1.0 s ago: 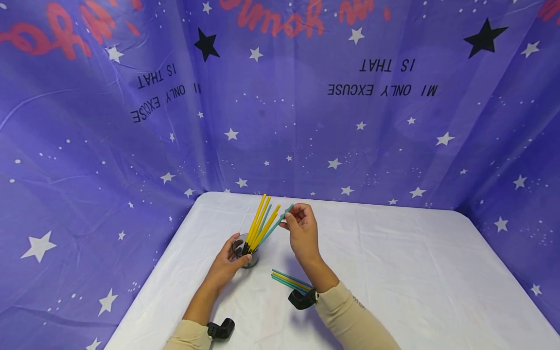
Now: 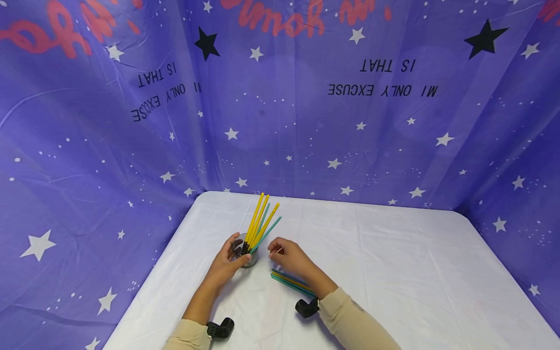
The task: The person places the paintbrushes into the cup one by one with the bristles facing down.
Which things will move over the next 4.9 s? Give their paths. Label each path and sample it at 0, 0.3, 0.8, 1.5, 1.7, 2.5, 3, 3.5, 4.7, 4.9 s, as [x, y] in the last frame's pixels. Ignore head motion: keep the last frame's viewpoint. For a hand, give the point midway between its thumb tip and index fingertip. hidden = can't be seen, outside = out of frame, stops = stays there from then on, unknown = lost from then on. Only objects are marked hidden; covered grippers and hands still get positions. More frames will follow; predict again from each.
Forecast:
teal paintbrush: [297, 281] [297, 281] [298, 282] [300, 279] [301, 274] [303, 261] [295, 245] [285, 233] [273, 230] [268, 235]
right hand: [269, 255] [274, 265] [279, 273] [280, 268] [280, 263] [284, 240] [290, 224] [295, 215] [289, 218] [283, 222]

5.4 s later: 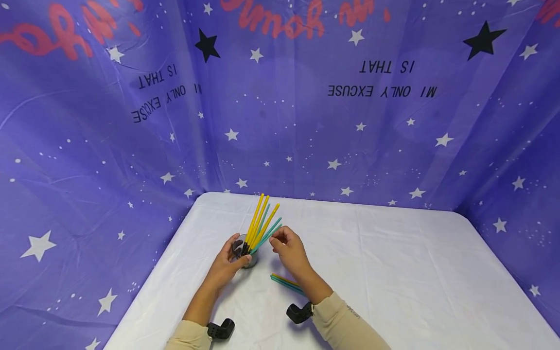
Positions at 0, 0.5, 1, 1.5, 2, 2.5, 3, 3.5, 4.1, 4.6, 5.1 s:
yellow paintbrush: [297, 285] [297, 285] [297, 285] [298, 286] [299, 284] [304, 266] [290, 243] [283, 225] [263, 240] [258, 245] [259, 245]
right hand: [271, 240] [278, 267] [286, 280] [285, 282] [285, 278] [285, 255] [287, 229] [294, 215] [274, 229] [266, 239] [270, 262]

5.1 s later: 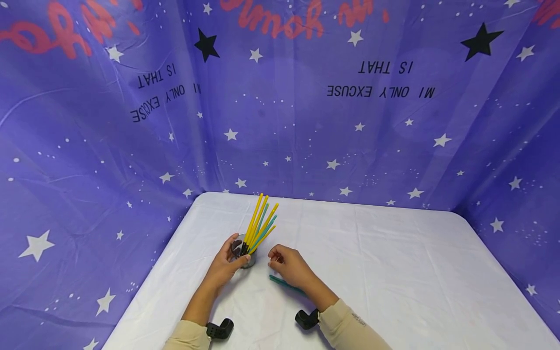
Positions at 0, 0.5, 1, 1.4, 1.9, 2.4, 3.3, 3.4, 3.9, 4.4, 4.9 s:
teal paintbrush: [296, 287] [296, 287] [296, 287] [297, 280] [299, 271] [293, 250] [273, 233] [269, 235] [258, 243] stops
right hand: [269, 262] [281, 281] [282, 281] [281, 271] [281, 251] [288, 233] [287, 223] [284, 224] [269, 233] [267, 250] [277, 277]

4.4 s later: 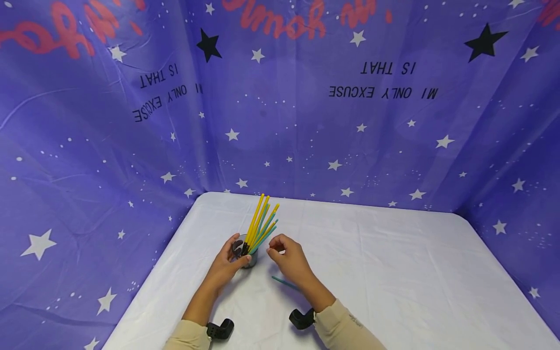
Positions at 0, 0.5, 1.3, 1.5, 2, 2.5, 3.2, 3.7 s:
teal paintbrush: [297, 289] [297, 289] [298, 288] [297, 283] [298, 271] [280, 245] [262, 241] [257, 245]
right hand: [268, 250] [278, 278] [282, 280] [282, 273] [280, 254] [283, 229] [275, 233] [267, 239]

